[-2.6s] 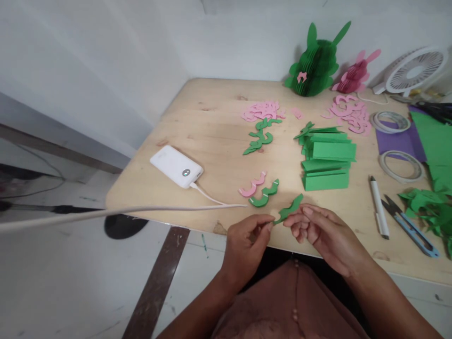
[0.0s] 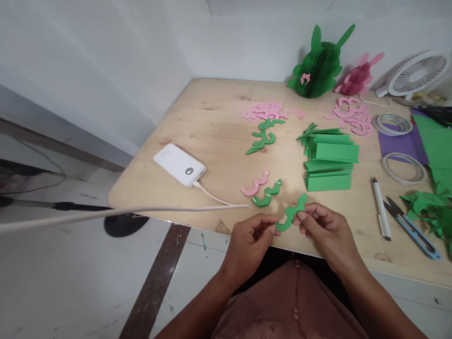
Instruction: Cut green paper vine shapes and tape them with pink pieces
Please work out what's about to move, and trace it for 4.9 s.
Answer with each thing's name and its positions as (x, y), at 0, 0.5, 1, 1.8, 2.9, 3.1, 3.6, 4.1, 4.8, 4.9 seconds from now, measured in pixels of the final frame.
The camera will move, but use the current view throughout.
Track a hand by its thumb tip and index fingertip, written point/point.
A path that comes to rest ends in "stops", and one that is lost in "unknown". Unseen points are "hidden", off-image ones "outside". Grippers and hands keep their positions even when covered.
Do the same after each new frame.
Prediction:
green paper vine cutout: (291, 214) (291, 214) (287, 212) (281, 207) stops
left hand: (275, 227)/(280, 222) (276, 228)/(279, 220) (267, 229)/(271, 215) (269, 233)/(277, 224) stops
right hand: (296, 213)/(295, 218) (296, 212)/(295, 218) (292, 211)/(292, 217) (287, 209)/(286, 216) (289, 224)/(279, 212) stops

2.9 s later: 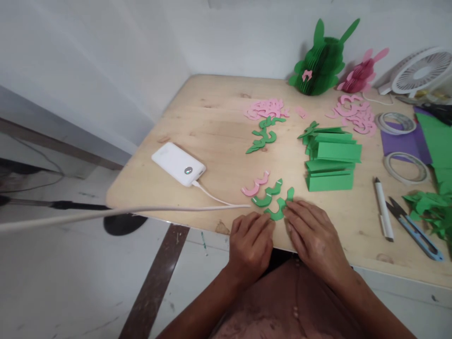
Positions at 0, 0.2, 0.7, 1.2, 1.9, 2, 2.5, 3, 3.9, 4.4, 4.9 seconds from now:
left hand: (267, 234)/(277, 226) (267, 234)/(277, 226) (269, 233)/(277, 223) (268, 232)/(276, 223) (270, 232)/(276, 224) (269, 232)/(276, 224) (270, 232)/(276, 224) (269, 232)/(276, 224) (267, 230)/(276, 222) (268, 227)/(276, 219) (271, 224)/(277, 220)

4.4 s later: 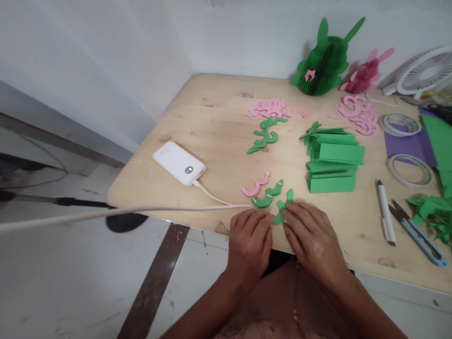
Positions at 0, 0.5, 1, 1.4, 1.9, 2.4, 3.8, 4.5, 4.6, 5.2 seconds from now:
green paper vine cutout: (268, 195) (268, 195) (268, 195) (268, 195) (268, 195) (268, 195) (268, 195) (275, 197) (282, 200) (287, 197)
left hand: (267, 228)/(276, 221) (271, 225)/(277, 222) (272, 227)/(276, 221) (273, 229)/(275, 224) (272, 229)/(275, 226) (264, 224)/(270, 220) (246, 197)/(250, 188) (262, 205)/(270, 202) (263, 205)/(268, 198) (276, 211)/(271, 204)

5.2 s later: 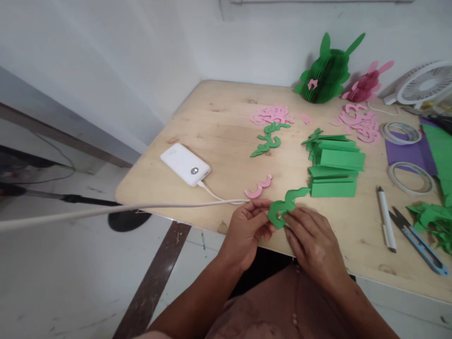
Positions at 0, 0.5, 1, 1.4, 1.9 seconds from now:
left hand: (278, 212)/(273, 206) (276, 213)/(270, 207) (275, 214)/(269, 209) (276, 215)/(271, 209) (268, 226)/(269, 206)
right hand: (289, 231)/(283, 218) (290, 232)/(282, 219) (301, 230)/(294, 215) (296, 231)/(286, 215) (300, 222)/(290, 212)

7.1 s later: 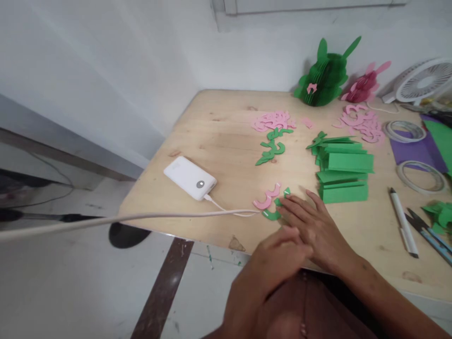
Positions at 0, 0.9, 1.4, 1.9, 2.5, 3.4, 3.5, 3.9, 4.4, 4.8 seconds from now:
green paper vine cutout: hidden (285, 229) (285, 229) (285, 229) (285, 229) (285, 229) (285, 229) (285, 229) (285, 229) (294, 226)
right hand: (286, 225)/(276, 211) (286, 226)/(277, 213) (286, 224)/(277, 212) (286, 220)/(275, 209) (286, 221)/(275, 209) (286, 221)/(275, 210) (285, 221)/(275, 210) (285, 222)/(276, 210) (284, 222)/(275, 209) (300, 217)/(291, 204)

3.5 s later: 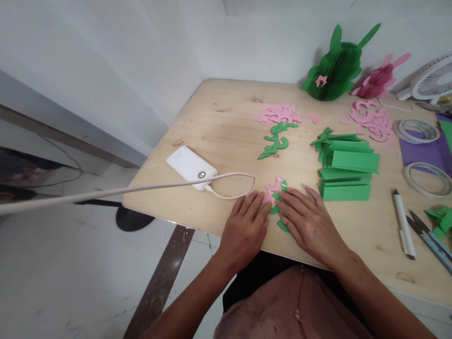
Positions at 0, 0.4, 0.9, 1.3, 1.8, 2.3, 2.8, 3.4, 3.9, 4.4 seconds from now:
green paper vine cutout: (282, 224) (282, 224) (282, 224) (291, 222) (295, 217) stops
left hand: (264, 220)/(271, 205) (265, 220)/(272, 205) (266, 220)/(271, 204) (266, 220)/(272, 204) (266, 220)/(273, 203) (264, 221)/(273, 202) (263, 231)/(273, 221) (284, 241)/(292, 237) stops
right hand: (283, 216)/(274, 205) (282, 217)/(274, 205) (282, 217)/(274, 204) (298, 214)/(290, 200) (313, 230)/(305, 218) (309, 232)/(300, 221) stops

